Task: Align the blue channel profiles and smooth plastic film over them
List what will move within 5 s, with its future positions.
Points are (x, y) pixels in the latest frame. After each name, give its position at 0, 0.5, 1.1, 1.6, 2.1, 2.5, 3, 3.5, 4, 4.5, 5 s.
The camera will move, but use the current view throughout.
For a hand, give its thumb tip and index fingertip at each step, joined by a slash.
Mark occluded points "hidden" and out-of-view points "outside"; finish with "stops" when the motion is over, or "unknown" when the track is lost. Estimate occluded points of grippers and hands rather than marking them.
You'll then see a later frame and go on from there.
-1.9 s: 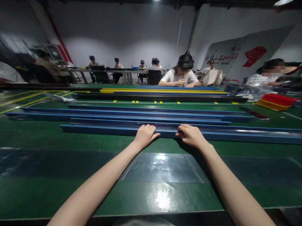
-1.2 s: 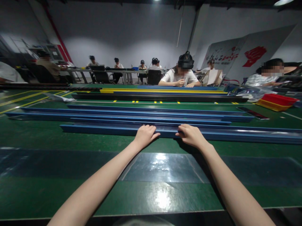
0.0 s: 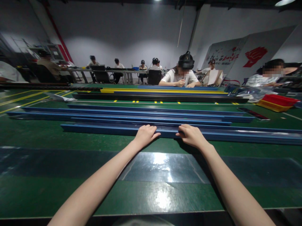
long blue channel profile: (190, 132) (190, 132) (190, 132) (191, 131) (192, 131) (192, 132) (202, 133) (203, 132) (204, 132) (213, 133) (215, 133)
right hand: (178, 133)/(180, 134) (178, 133)/(180, 134) (176, 134)/(176, 134) (173, 135)/(172, 131) (172, 132)/(174, 134) (173, 132)/(175, 134) (182, 132)/(185, 134) (174, 134)/(179, 133) (170, 132)/(173, 133) (178, 132)/(181, 133) (180, 132)/(183, 133)

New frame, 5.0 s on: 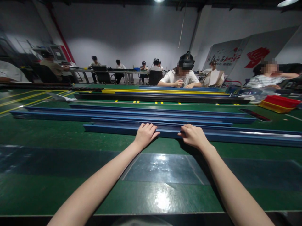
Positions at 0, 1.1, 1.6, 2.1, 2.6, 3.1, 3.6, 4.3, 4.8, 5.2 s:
right hand: (180, 133)/(183, 134) (174, 134)/(177, 133) (174, 133)/(177, 134) (173, 134)/(177, 134) (174, 134)/(177, 134) (173, 134)/(174, 133) (173, 134)/(174, 132) stops

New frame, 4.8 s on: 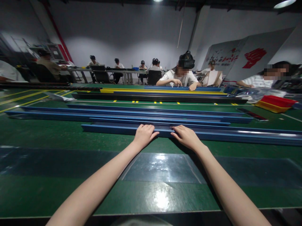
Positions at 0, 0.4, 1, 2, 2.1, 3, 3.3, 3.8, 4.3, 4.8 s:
long blue channel profile: (214, 134) (214, 134) (215, 134) (215, 134) (215, 134) (220, 134) (226, 135) (229, 135) (228, 135) (232, 135)
right hand: (172, 134)/(172, 131) (172, 134)/(172, 131) (172, 134)/(172, 131) (171, 134)/(174, 134) (169, 134)/(171, 133) (172, 132)/(175, 134) (178, 131)/(181, 134) (176, 133)/(179, 133) (170, 132)/(173, 133) (174, 132)/(177, 133)

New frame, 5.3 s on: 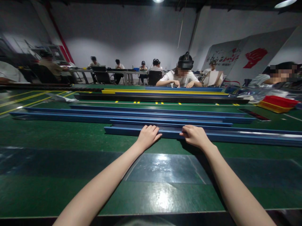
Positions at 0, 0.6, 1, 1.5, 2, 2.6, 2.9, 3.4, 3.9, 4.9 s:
long blue channel profile: (240, 136) (241, 137) (241, 136) (238, 136) (235, 135) (235, 134) (233, 135) stops
left hand: (162, 135)/(158, 131) (162, 135)/(158, 131) (161, 133)/(157, 131) (159, 127)/(153, 130) (151, 131)/(148, 132) (142, 133)/(140, 131) (142, 134)/(140, 132) (141, 134)/(138, 132) (141, 134)/(138, 131) (142, 135)/(140, 130)
right hand: (181, 133)/(184, 135) (174, 135)/(176, 135) (173, 135)/(174, 134) (171, 134)/(170, 132) (163, 132)/(164, 133) (156, 132)/(160, 133) (157, 132)/(161, 133) (159, 133)/(164, 135) (159, 134)/(161, 134) (158, 134)/(158, 132)

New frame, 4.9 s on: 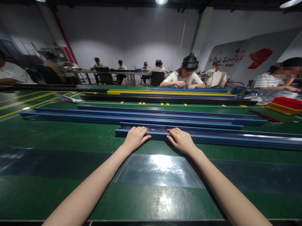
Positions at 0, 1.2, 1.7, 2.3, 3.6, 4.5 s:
long blue channel profile: (253, 140) (246, 139) (246, 138) (242, 138) (240, 138) (253, 139)
left hand: (151, 136)/(148, 132) (145, 135)/(139, 134) (136, 135)/(132, 134) (131, 135)/(126, 135) (129, 135)/(125, 134) (171, 139)/(167, 136)
right hand: (168, 136)/(167, 134) (168, 136)/(169, 135) (162, 136)/(162, 135) (151, 135)/(154, 135) (153, 135)/(154, 135) (183, 135)/(185, 135)

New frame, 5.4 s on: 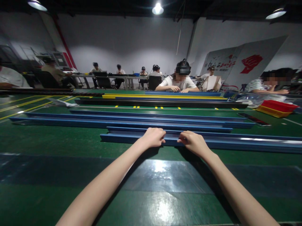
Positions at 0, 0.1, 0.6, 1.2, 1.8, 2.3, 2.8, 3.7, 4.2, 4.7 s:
long blue channel profile: (235, 142) (231, 143) (221, 141) (209, 141) (198, 140) (191, 140) (178, 138) (161, 138) (154, 135) (158, 134)
left hand: (164, 141)/(163, 139) (161, 141)/(159, 139) (152, 141)/(149, 139) (165, 131)/(163, 131) (153, 130)/(151, 132) (150, 129)/(147, 131) (158, 130)/(156, 131) (145, 130)/(145, 131) (150, 127)/(149, 126) (147, 128)/(145, 124)
right hand: (179, 139)/(180, 140) (176, 140)/(178, 137) (182, 141)/(183, 132) (169, 140)/(172, 131) (178, 140)/(179, 131) (181, 139)/(181, 131) (166, 138)/(168, 130) (173, 140)/(175, 130) (167, 138)/(172, 125) (173, 136)/(176, 125)

